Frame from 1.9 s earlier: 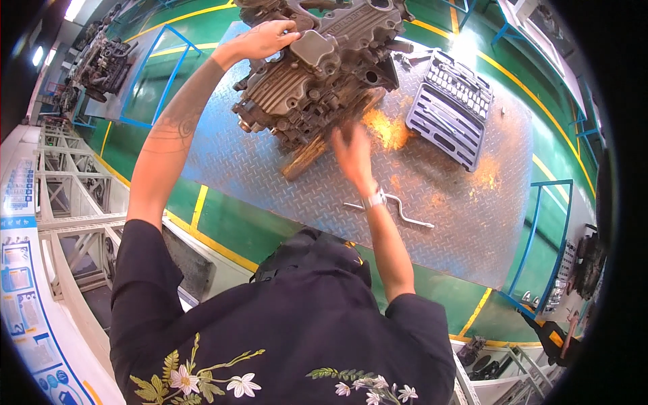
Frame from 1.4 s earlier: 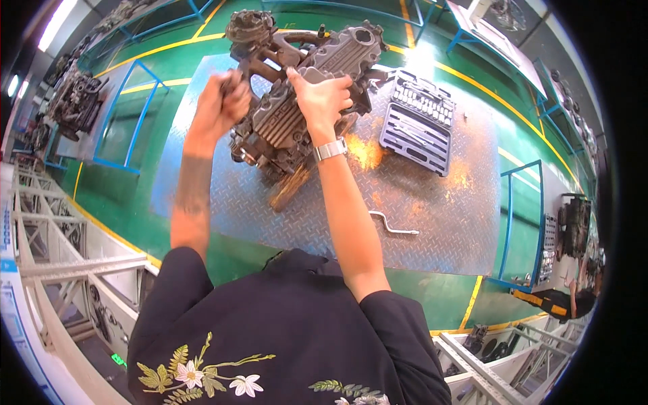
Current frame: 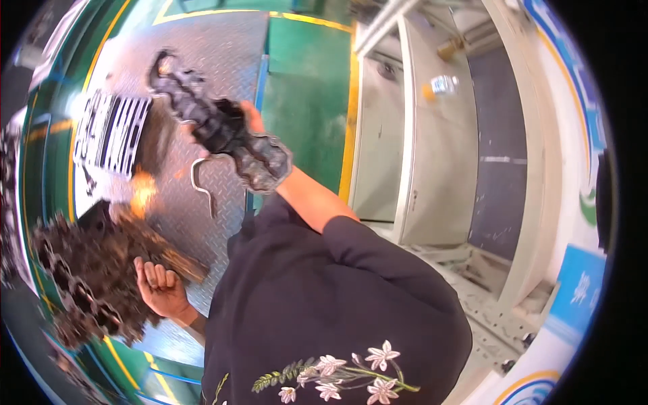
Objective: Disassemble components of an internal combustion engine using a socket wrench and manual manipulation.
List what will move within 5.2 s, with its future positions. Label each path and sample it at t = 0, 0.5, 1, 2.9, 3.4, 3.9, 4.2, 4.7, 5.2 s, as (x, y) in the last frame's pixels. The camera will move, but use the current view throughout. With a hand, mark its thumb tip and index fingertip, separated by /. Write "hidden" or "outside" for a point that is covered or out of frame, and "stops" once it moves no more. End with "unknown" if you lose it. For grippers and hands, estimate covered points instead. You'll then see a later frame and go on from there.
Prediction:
ribbed metal valve cover: (218, 125) (407, 177) (411, 210) (424, 230) (431, 231) (449, 228) stops
handful of small bolts: hidden hidden hidden (396, 129) (411, 144) (431, 183) (431, 171) hidden hidden
left hand: (137, 270)/(144, 270) (254, 88)/(261, 89) (376, 78)/(373, 83) (402, 124)/(403, 127) (412, 144)/(412, 147) (434, 185)/(437, 181) (434, 194)/(440, 190) (376, 139)/(373, 133) (321, 120)/(318, 120)
right hand: (246, 102)/(204, 109) (417, 189)/(410, 166) (404, 225)/(405, 208) (400, 234)/(400, 233) (406, 243)/(404, 240) (416, 182)/(417, 176) (422, 179)/(421, 175) (419, 211)/(414, 216) (419, 218)/(418, 221)

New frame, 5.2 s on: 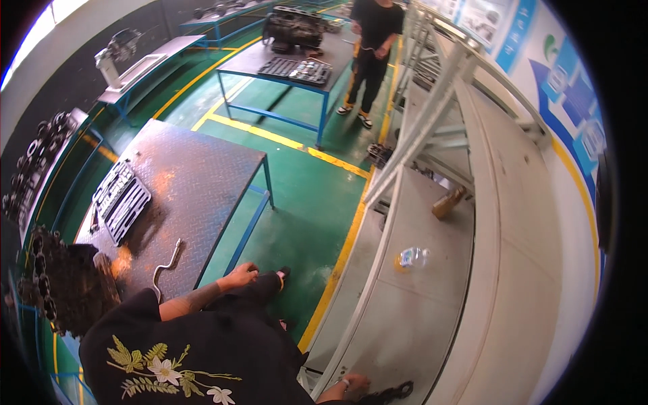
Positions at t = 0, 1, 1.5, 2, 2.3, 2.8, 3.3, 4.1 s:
left hand: (256, 272)/(257, 271) (286, 159)/(289, 161) (258, 176)/(257, 178) (258, 136)/(258, 139) (232, 127)/(233, 129) (178, 132)/(179, 135) (168, 99)/(168, 100) (206, 48)/(206, 49)
right hand: (366, 378)/(365, 380) (351, 245)/(346, 247) (347, 218)/(345, 221) (345, 125)/(341, 129) (306, 119)/(307, 124) (261, 87)/(267, 84) (239, 76)/(248, 74) (236, 49)/(241, 49)

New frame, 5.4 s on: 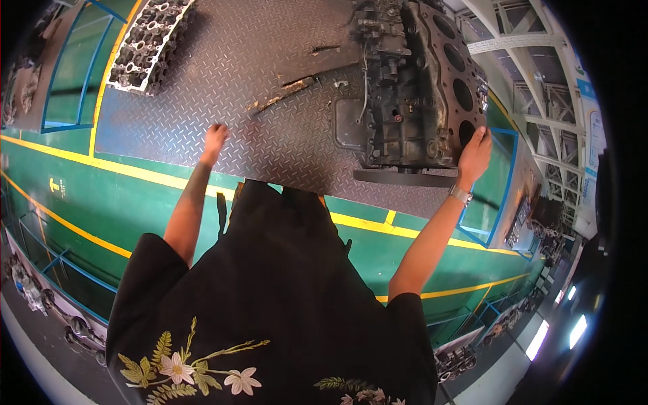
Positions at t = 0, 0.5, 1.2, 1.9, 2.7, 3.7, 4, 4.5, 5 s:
left hand: (221, 128)/(222, 130) (388, 74)/(412, 54) (374, 56)/(403, 54) (379, 73)/(393, 45) (334, 62)/(331, 49) (410, 15)/(403, 18) (405, 19)/(394, 23) (400, 10)/(393, 20) (381, 0)/(369, 9)
right hand: (480, 122)/(485, 123) (478, 128)/(483, 130) (475, 124)/(484, 128) (482, 134)/(485, 134) (500, 144)/(496, 139) (494, 138)/(493, 137) (487, 135)/(485, 137) (469, 178)/(470, 173) (446, 176)/(454, 172)

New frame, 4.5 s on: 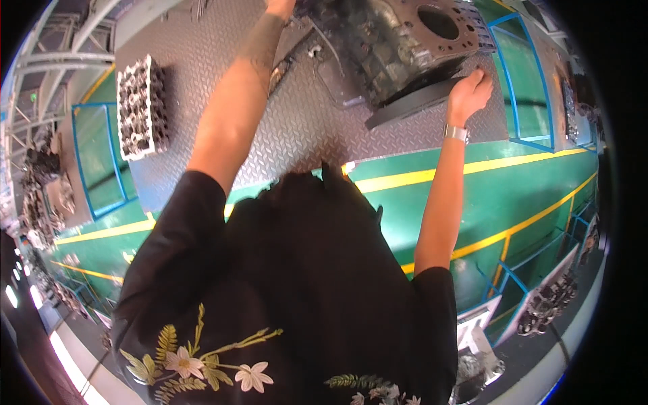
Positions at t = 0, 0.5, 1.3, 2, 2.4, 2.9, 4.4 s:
round toothed flywheel: (415, 103) (415, 101) (414, 101) (405, 94) (398, 97) (409, 105) (394, 106)
left hand: outside outside outside (387, 117)/(381, 95) (374, 116)/(368, 98) (372, 121)/(373, 105) (354, 128)/(344, 114)
right hand: (479, 70)/(479, 65) (458, 82)/(465, 74) (463, 81)/(466, 71) (433, 112)/(426, 107) (446, 88)/(452, 80) (483, 100)/(483, 92) (457, 99)/(454, 81)

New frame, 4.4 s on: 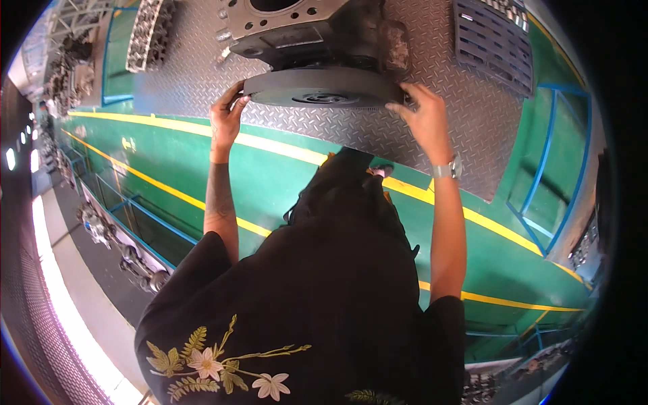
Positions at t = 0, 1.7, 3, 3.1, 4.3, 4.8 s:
round toothed flywheel: (324, 89) (298, 71) hidden hidden hidden hidden
left hand: (247, 96)/(243, 82) (405, 182)/(401, 181) (575, 100)/(572, 98) (573, 93)/(570, 91) unknown
right hand: (393, 107)/(404, 85) (523, 253)/(521, 252) (548, 202)/(544, 202) (563, 204)/(560, 204) unknown

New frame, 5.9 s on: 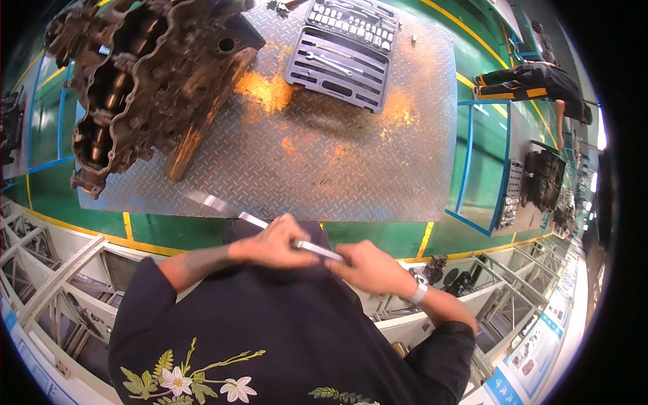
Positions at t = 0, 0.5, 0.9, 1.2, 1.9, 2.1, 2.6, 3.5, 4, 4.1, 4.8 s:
chrome crank-shaped speed wrench: (258, 223) (284, 154) (288, 156) (283, 146) (289, 156) stops
small chrome socket: hidden hidden hidden hidden hidden hidden hidden (357, 29) (341, 72) (335, 86) (166, 111)
left hand: (313, 261)/(296, 253) (308, 186)/(290, 184) (293, 171)/(287, 163) (302, 161)/(301, 150) (266, 115)/(254, 109) (265, 116)/(253, 110) (265, 114)/(253, 107) (266, 111)/(254, 106) (265, 109)/(252, 104) (265, 111)/(254, 105) (187, 176)/(187, 172)
right hand: (333, 267)/(342, 266) (347, 155)/(344, 149) (355, 110)/(356, 104) (355, 68)/(357, 67) (342, 18)/(346, 17) (322, 11)/(323, 3) (310, 11)/(314, 4) (349, 35)/(355, 29) (355, 39)/(353, 36) (341, 78)/(336, 73) (159, 122)/(162, 101)

